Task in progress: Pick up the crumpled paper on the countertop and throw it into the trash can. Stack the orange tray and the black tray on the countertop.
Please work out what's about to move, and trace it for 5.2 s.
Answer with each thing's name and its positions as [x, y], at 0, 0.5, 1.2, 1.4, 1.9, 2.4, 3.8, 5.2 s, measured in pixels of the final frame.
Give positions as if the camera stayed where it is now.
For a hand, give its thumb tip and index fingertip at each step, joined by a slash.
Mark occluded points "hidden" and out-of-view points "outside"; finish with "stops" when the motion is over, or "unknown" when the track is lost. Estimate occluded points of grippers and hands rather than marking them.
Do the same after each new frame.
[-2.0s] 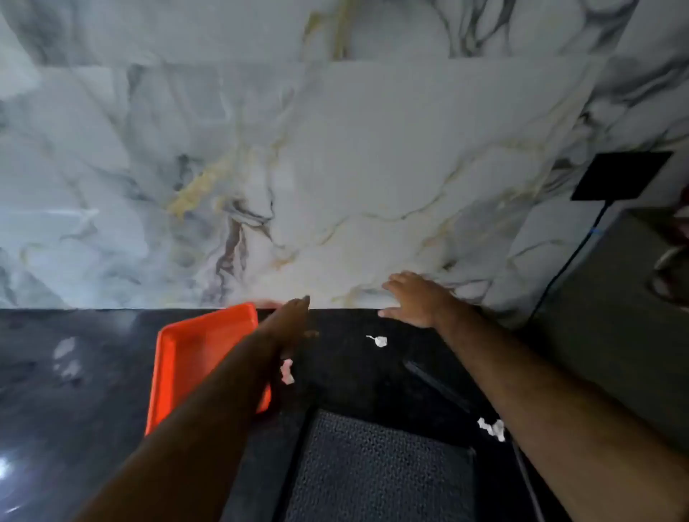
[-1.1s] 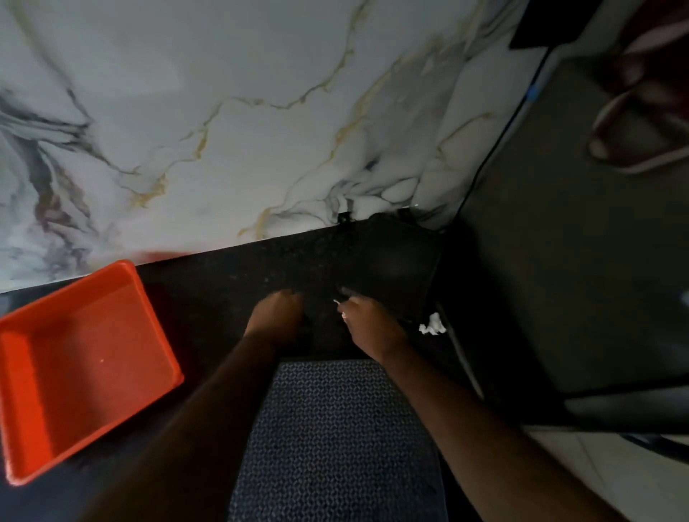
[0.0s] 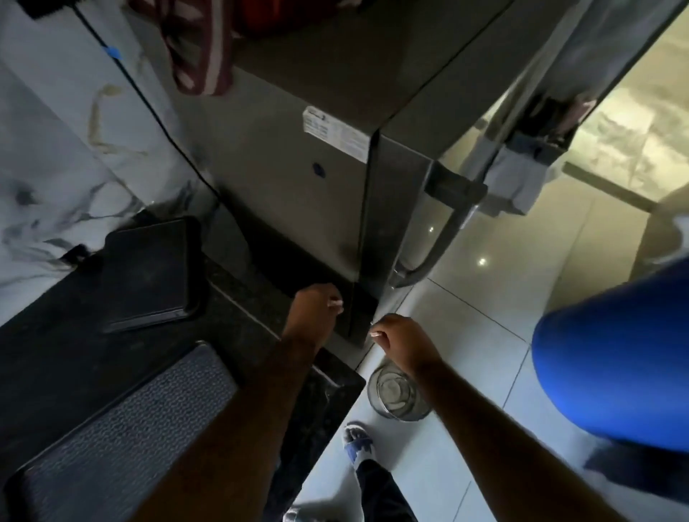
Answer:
small white crumpled paper ball: [376, 335] [452, 387] hidden hidden hidden hidden hidden hidden
white crumpled paper piece: [336, 305] [424, 368] hidden hidden hidden hidden hidden hidden
large black textured tray: [135, 447] [135, 447] [135, 447] [135, 447] [135, 447] [135, 447] [167, 493] [181, 496]
left hand: [339, 310]/[339, 307] [428, 371]/[425, 369] [423, 385]/[413, 384] [443, 378]/[428, 367] [489, 348]/[463, 296] [244, 320]/[200, 263] outside outside
right hand: [376, 339]/[373, 334] [444, 391]/[448, 394] [431, 393]/[435, 386] [444, 394]/[464, 372] [497, 376]/[529, 336] [293, 354]/[324, 270] [225, 397]/[209, 376] outside

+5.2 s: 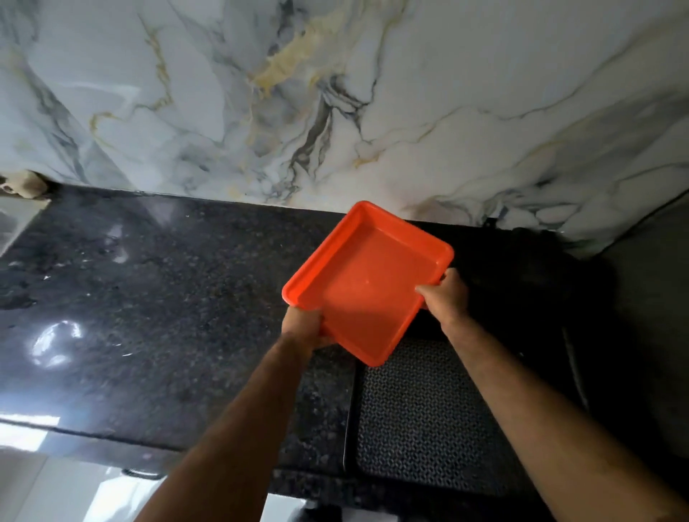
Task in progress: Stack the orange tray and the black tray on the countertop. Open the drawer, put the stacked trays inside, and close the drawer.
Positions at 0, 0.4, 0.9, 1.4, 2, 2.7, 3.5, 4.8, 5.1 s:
orange plastic tray: [368, 282] [439, 367] [445, 410] stops
small black tray: [517, 274] [517, 274] [517, 274] [522, 276] [507, 273] [470, 349] [435, 405] [439, 410] [439, 410]
left hand: [325, 312]/[324, 309] [364, 348]/[363, 348] [375, 375]/[366, 361] [526, 302]/[503, 303] [508, 292]/[504, 296] [427, 365]/[436, 348] [408, 424]/[379, 395] outside outside/[419, 515]
right hand: [412, 288]/[429, 281] [516, 401]/[518, 396] [518, 449]/[520, 433] [576, 272]/[584, 269] [567, 250]/[566, 264] [559, 363]/[561, 338] [469, 426]/[494, 406] outside/[566, 520] outside/[565, 521]

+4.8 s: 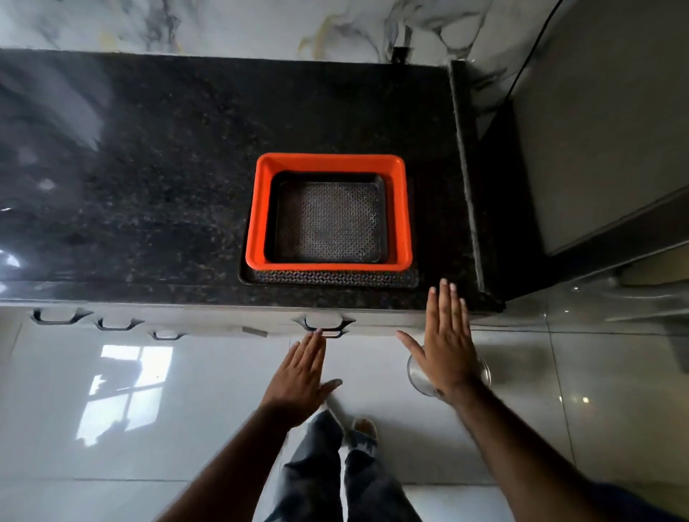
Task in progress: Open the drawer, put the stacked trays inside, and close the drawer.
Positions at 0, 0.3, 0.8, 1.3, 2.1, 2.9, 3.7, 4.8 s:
orange plastic tray: [329, 213] [329, 213] [329, 213] [329, 213] [329, 213] [333, 209] [321, 439] [351, 355]
large black textured tray: [329, 228] [329, 228] [329, 228] [329, 228] [329, 228] [333, 225] [326, 452] [352, 362]
small black tray: [327, 219] [327, 219] [327, 219] [327, 219] [327, 219] [331, 215] [318, 445] [347, 354]
wire basket drawer with black handle: [325, 321] [325, 322] [333, 370] [329, 484] stops
left hand: [338, 379]/[318, 343] [350, 356]/[328, 327] [283, 389]/[266, 365] [278, 482]/[238, 426] [240, 328]/[207, 297] [247, 241]/[249, 231] [200, 497]/[210, 482] [284, 366]/[280, 374]
right hand: [399, 332]/[437, 291] [400, 332]/[435, 292] [395, 390]/[425, 346] [392, 478]/[431, 416] [415, 335]/[452, 295] [423, 235]/[432, 221] [433, 457]/[438, 438] [421, 332]/[415, 370]

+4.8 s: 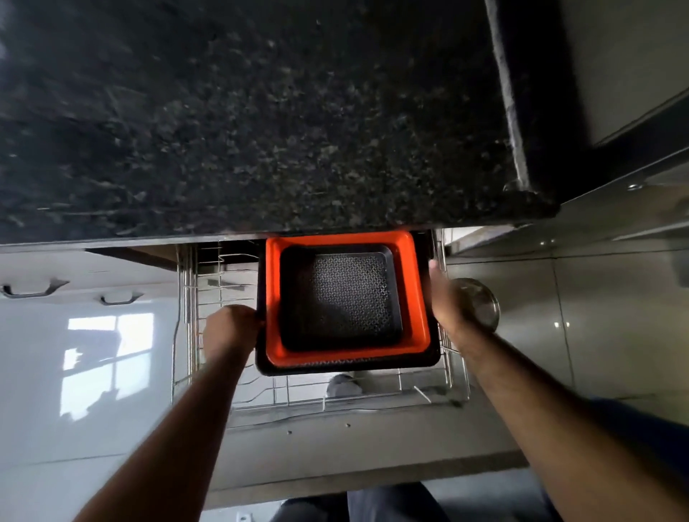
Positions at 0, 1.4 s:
orange plastic tray: [346, 297] [354, 376]
large black textured tray: [348, 306] [356, 390]
small black tray: [340, 297] [350, 380]
wire basket drawer with black handle: [355, 457] [317, 521]
left hand: [260, 319]/[255, 330] outside/[129, 509]
right hand: [434, 261]/[427, 309] [572, 453]/[532, 440]

